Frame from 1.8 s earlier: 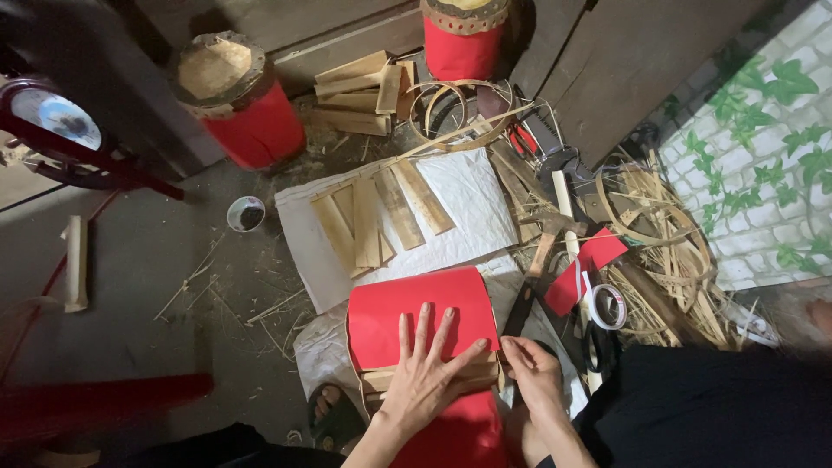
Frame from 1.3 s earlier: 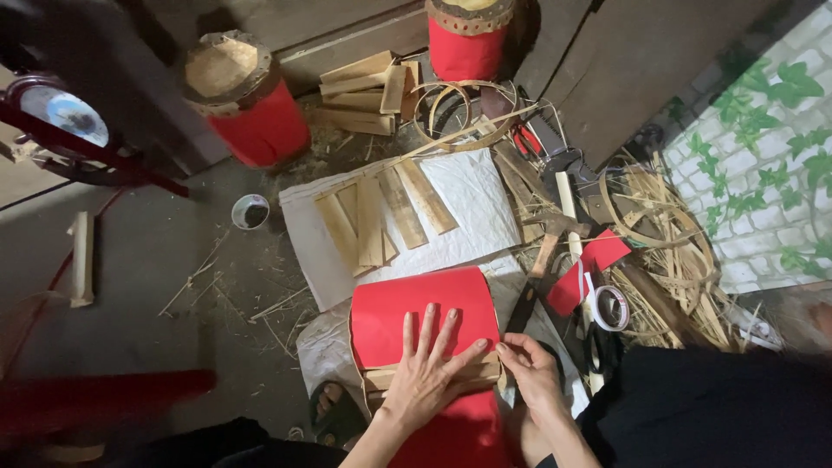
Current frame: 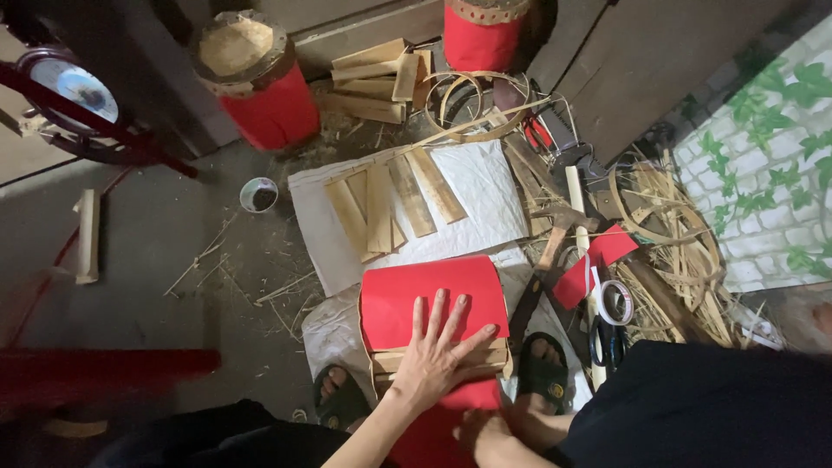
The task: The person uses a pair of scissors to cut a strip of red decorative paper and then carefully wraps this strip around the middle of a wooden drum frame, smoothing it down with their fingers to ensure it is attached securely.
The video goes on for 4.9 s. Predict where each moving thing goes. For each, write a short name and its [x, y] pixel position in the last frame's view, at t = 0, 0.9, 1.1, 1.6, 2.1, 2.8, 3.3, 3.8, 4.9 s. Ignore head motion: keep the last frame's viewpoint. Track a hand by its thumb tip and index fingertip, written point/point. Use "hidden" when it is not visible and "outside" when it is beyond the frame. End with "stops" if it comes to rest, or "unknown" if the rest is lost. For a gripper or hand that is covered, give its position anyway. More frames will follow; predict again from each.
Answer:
red paper sheet: [433, 306] [435, 302] [437, 302] [438, 300] [436, 294] [432, 287] stops
wooden drum frame: [437, 341] [440, 336] [442, 333] [440, 328] [438, 321] stops
left hand: [487, 380]/[496, 325] [493, 377]/[498, 319] [482, 367]/[490, 310] [441, 383]/[426, 353] [414, 362]/[416, 363] [418, 357]/[421, 354] [355, 369]/[356, 360] [374, 380]/[370, 382] [375, 367]/[374, 369]

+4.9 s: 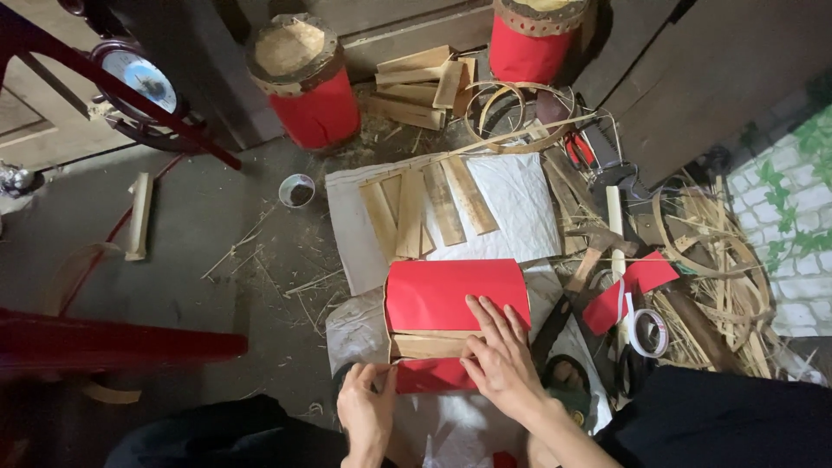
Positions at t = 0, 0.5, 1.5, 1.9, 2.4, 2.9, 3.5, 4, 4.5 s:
left hand: [393, 370]/[392, 371] [392, 363]/[384, 357] [388, 369]/[398, 330] [388, 366]/[397, 332] [443, 357]/[450, 325] [444, 354]/[449, 321] [447, 350]/[456, 318] [445, 345]/[455, 313] [445, 345]/[456, 309]
right hand: [463, 361]/[468, 360] [462, 360]/[470, 358] [464, 354]/[452, 325] [466, 355]/[453, 326] [480, 359]/[458, 329] [578, 332]/[568, 317] [523, 371]/[534, 365] [526, 371]/[529, 363] [525, 374]/[526, 357]

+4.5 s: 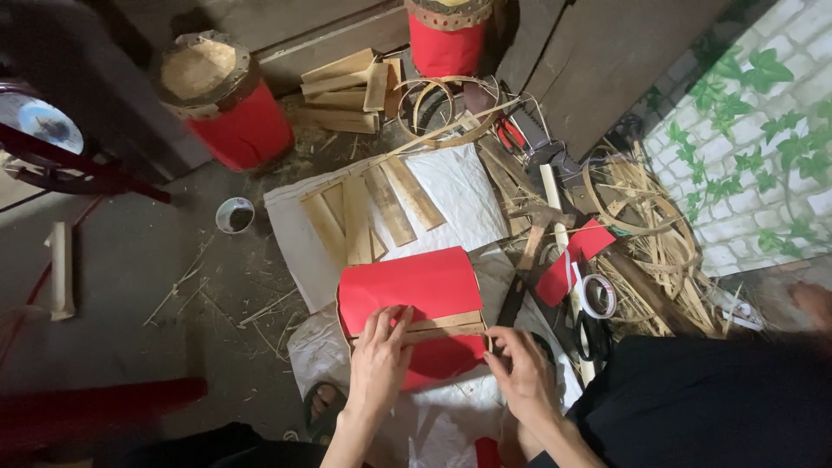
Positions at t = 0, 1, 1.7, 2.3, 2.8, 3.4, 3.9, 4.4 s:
left hand: [404, 344]/[408, 307] [406, 359]/[408, 307] [406, 358]/[408, 306] [405, 358]/[407, 305] [411, 359]/[409, 348] [414, 351]/[409, 354] [414, 355]/[410, 361] [416, 357]/[412, 360]
right hand: [486, 357]/[484, 341] [484, 368]/[481, 339] [477, 372]/[468, 350] [479, 365]/[461, 338] [478, 361]/[460, 342] [475, 358]/[473, 357] [475, 374]/[460, 362] [475, 367]/[464, 372]

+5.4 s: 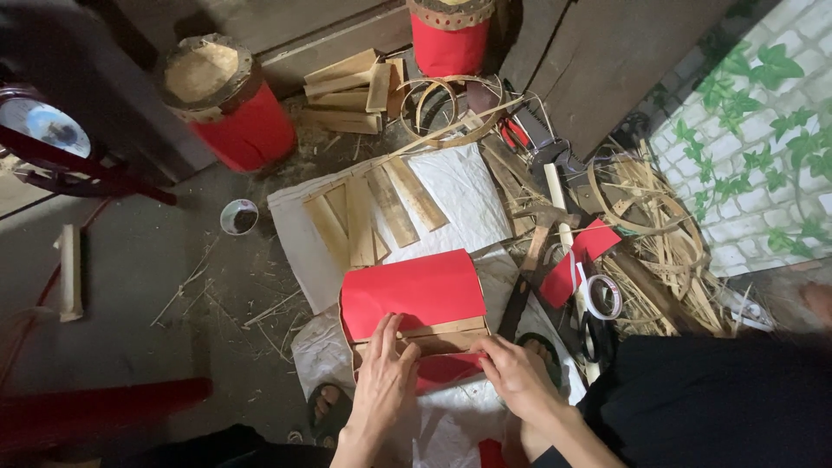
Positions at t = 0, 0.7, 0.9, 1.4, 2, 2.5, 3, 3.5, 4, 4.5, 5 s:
left hand: [411, 359]/[413, 358] [407, 359]/[412, 354] [407, 362]/[412, 354] [409, 364]/[412, 356] [410, 361]/[413, 356] [409, 362]/[415, 349] [414, 366]/[412, 361] [405, 366]/[403, 344] [397, 362]/[399, 308] stops
right hand: [481, 360]/[472, 350] [498, 360]/[494, 350] [486, 368]/[491, 357] [486, 359]/[490, 356] [484, 363]/[492, 359] [453, 357]/[457, 347] [441, 359]/[446, 359] [453, 363]/[450, 356] [441, 358]/[446, 357] [439, 358]/[446, 354] [444, 351]/[452, 330]

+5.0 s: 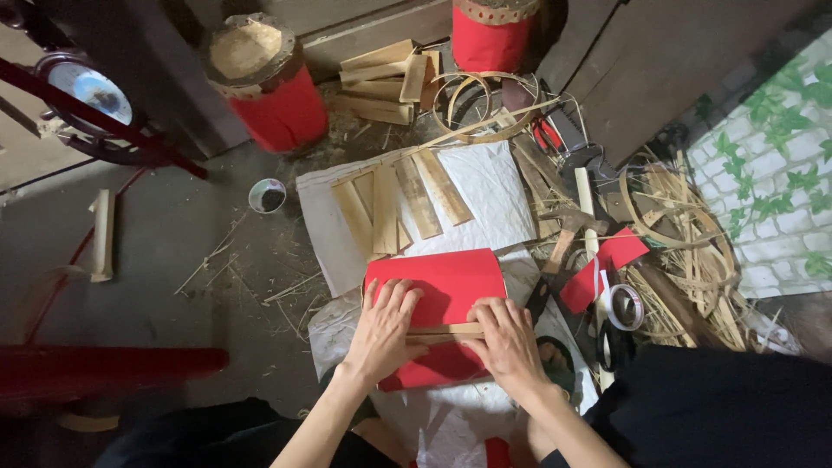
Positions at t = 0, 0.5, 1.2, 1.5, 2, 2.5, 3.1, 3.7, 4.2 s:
left hand: [428, 352]/[419, 294] [450, 344]/[420, 294] [449, 337]/[421, 287] [451, 329]/[419, 280] [444, 324]/[422, 276] stops
right hand: [462, 342]/[473, 322] [488, 329]/[502, 306] [501, 388]/[506, 355] [485, 423]/[491, 362] [477, 405]/[482, 358] [481, 371]/[484, 356] [507, 370]/[508, 364] [504, 361]/[513, 366] [504, 363]/[513, 356]

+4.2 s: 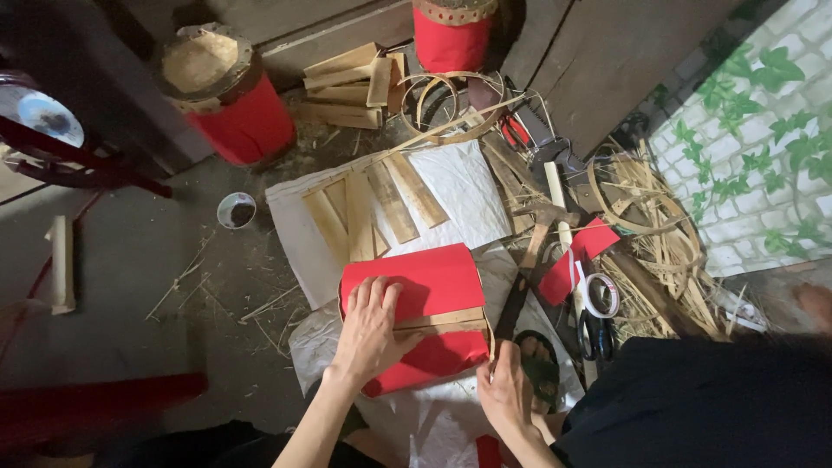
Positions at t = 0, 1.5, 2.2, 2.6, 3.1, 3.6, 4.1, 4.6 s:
left hand: [426, 333]/[402, 288] [424, 337]/[403, 293] [426, 337]/[402, 293] [420, 344]/[401, 294] [398, 356]/[398, 293] [419, 349]/[401, 292] [439, 354]/[405, 292] [439, 349]/[407, 293]
right hand: [488, 364]/[497, 356] [471, 354]/[504, 325] [476, 345]/[482, 336] [476, 338]/[483, 337] [477, 337]/[484, 336] [477, 338]/[484, 334] [478, 337]/[483, 333] [472, 361]/[491, 324]

